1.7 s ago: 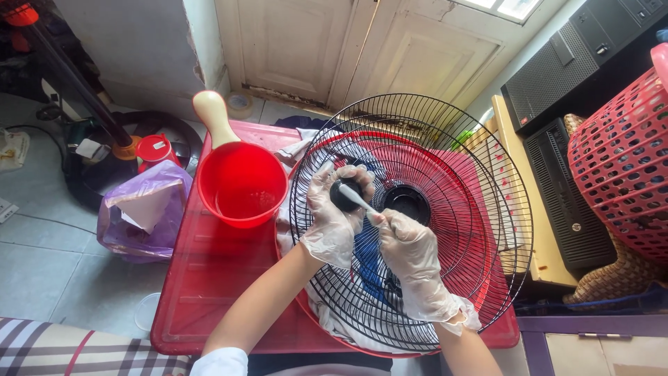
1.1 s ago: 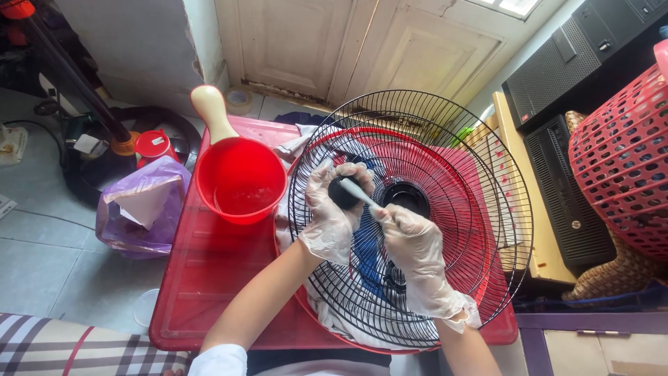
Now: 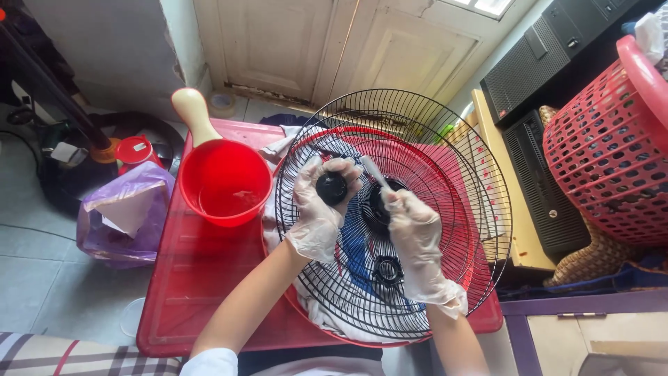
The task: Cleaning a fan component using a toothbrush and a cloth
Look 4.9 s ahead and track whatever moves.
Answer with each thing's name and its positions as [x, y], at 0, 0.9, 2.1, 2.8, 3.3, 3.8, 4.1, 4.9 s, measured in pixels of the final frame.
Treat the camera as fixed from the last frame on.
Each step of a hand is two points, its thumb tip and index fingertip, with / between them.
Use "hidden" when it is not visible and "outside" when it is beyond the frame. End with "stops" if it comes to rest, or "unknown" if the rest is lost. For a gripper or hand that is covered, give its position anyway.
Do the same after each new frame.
white toothbrush: [377, 175] [351, 196] [373, 192] [378, 151] [398, 161] [400, 178] [335, 202] hidden
black round fan blade cap: [332, 187] [325, 216] [343, 226] hidden hidden [384, 258] stops
left hand: [313, 160]/[336, 164] [323, 177]/[322, 174] [337, 189]/[343, 191] [385, 192]/[392, 193] [401, 198]/[405, 199] [326, 153]/[309, 135] [316, 193]/[305, 177] [262, 232]/[188, 213]
right hand: [387, 193]/[382, 202] [360, 216]/[364, 234] [389, 211]/[389, 216] [401, 151]/[397, 146] [414, 181]/[414, 180] [400, 201]/[404, 216] [347, 218]/[358, 217] [224, 188]/[249, 167]

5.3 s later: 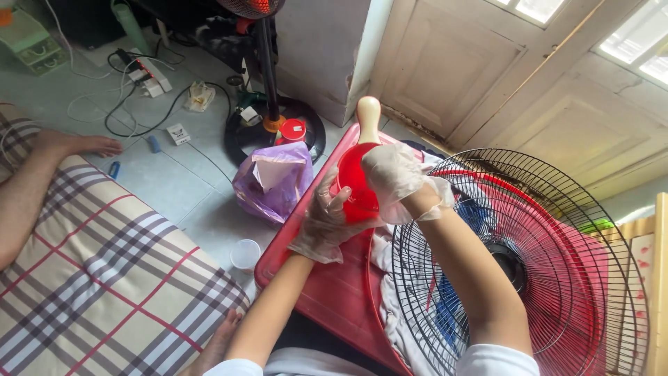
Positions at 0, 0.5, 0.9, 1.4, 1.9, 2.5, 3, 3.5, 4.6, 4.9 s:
white toothbrush: hidden [398, 193] [416, 189] [535, 216] [548, 249] [522, 285] [529, 272] [544, 249] [563, 247] [464, 240]
black plastic ring nut: [490, 349] [490, 349] [490, 349] [490, 349] [500, 362] [488, 230] hidden hidden hidden hidden
left hand: [381, 219]/[350, 188] [391, 215]/[345, 184] [386, 208]/[360, 174] [485, 349]/[508, 335] [467, 363]/[520, 370] [481, 246]/[499, 211] [481, 255]/[496, 222] [465, 252]/[478, 222] [435, 222]/[459, 191] [439, 221]/[463, 189]
right hand: [376, 173]/[378, 164] [421, 202]/[431, 212] [436, 204]/[446, 219] [541, 252]/[530, 262] [555, 278]/[546, 284] [548, 304]/[535, 303] [542, 298]/[537, 301] [543, 271]/[539, 281] [512, 263]/[511, 272] [473, 249]/[481, 265]

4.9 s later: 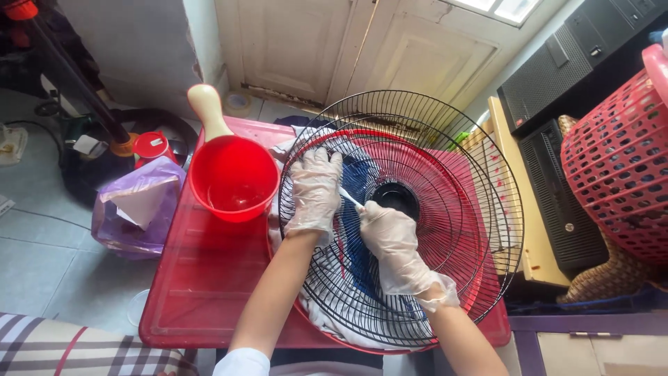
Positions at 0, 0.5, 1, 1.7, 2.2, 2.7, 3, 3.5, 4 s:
white toothbrush: [353, 201] [382, 190] [432, 217] [375, 245] [450, 215] [400, 186] [398, 185] [384, 195] [409, 181]
left hand: [324, 193]/[335, 154] [332, 190]/[336, 152] [338, 186]/[336, 154] [336, 188]/[334, 159] [339, 188]/[335, 162] [347, 186]/[343, 157] [360, 169]/[347, 143] [361, 181]/[365, 146] [371, 183]/[371, 147]
right hand: [361, 206]/[374, 216] [379, 211]/[383, 215] [446, 231]/[447, 238] [401, 252]/[401, 259] [455, 229]/[464, 243] [404, 201]/[414, 210] [408, 203]/[410, 213] [396, 212]/[396, 217] [417, 199]/[413, 208]

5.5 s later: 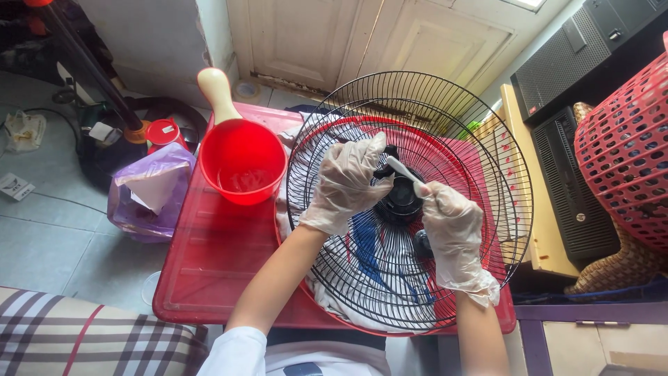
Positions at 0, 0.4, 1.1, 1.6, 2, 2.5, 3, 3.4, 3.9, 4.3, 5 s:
white toothbrush: [405, 172] [411, 167] [388, 186] [393, 180] [401, 177] [397, 176] [399, 175] [400, 177] [401, 176] [392, 181] [381, 192]
black plastic ring nut: [384, 165] [387, 167] [373, 165] [376, 158] [377, 162] [375, 159] [377, 160] [379, 165] [370, 164] [368, 171] [375, 179]
left hand: [395, 180]/[381, 139] [390, 163]/[376, 150] [366, 150]/[381, 153] [369, 158]/[387, 155] [385, 155]/[389, 159] [376, 156]/[377, 155] [379, 159]/[381, 156] [376, 159]/[380, 157] [361, 143]/[374, 154] [363, 146]/[369, 157] [349, 136]/[372, 175]
right hand: [422, 184]/[420, 197] [428, 182]/[424, 194] [403, 194]/[404, 205] [413, 188]/[416, 199] [419, 184]/[420, 190] [415, 188]/[414, 186] [411, 189]/[425, 184] [419, 183]/[420, 185] [419, 190]/[415, 197] [413, 196]/[412, 198] [408, 195]/[407, 204]

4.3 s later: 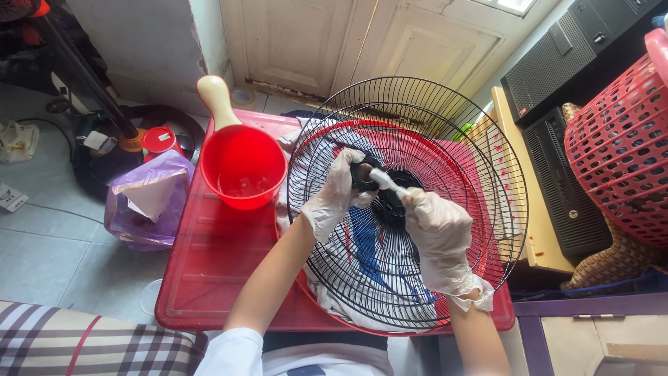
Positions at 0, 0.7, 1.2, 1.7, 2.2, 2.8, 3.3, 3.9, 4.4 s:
white toothbrush: [389, 184] [379, 195] [385, 192] [385, 206] [389, 206] [401, 200] [400, 181] [402, 182] [370, 209]
black plastic ring nut: [365, 174] [372, 182] [375, 193] [376, 183] [374, 185] [374, 187] [377, 190] [377, 189] [364, 171]
left hand: [360, 150]/[366, 161] [346, 141]/[369, 178] [351, 127]/[372, 172] [376, 147]/[378, 161] [382, 153]/[376, 174] [375, 163]/[376, 183] [385, 178]/[383, 173] [368, 168]/[385, 174] [345, 124]/[355, 146]
right hand: [410, 198]/[409, 200] [405, 197]/[404, 206] [411, 199]/[409, 205] [407, 204]/[410, 208] [409, 204]/[406, 210] [418, 202]/[421, 210] [410, 194]/[411, 201] [409, 192]/[412, 198] [386, 211]/[397, 214]

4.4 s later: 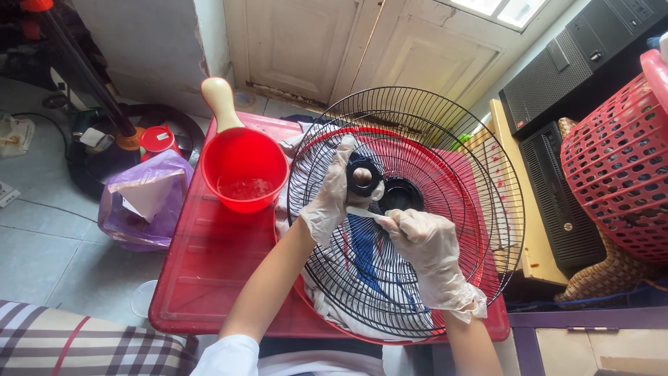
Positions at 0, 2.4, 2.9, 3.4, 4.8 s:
white toothbrush: [367, 214] [247, 180] [350, 149] [343, 174] [344, 187]
black plastic ring nut: [362, 176] [335, 163] [335, 166] [337, 172] [327, 174]
left hand: [344, 130]/[354, 151] [294, 140]/[329, 116] [300, 143]/[332, 121] [309, 142]/[342, 129] [291, 146]/[326, 140]
right hand: [384, 217]/[395, 220] [283, 184]/[292, 185] [364, 173]/[358, 184] [359, 192]/[353, 196] [365, 204]/[360, 208]

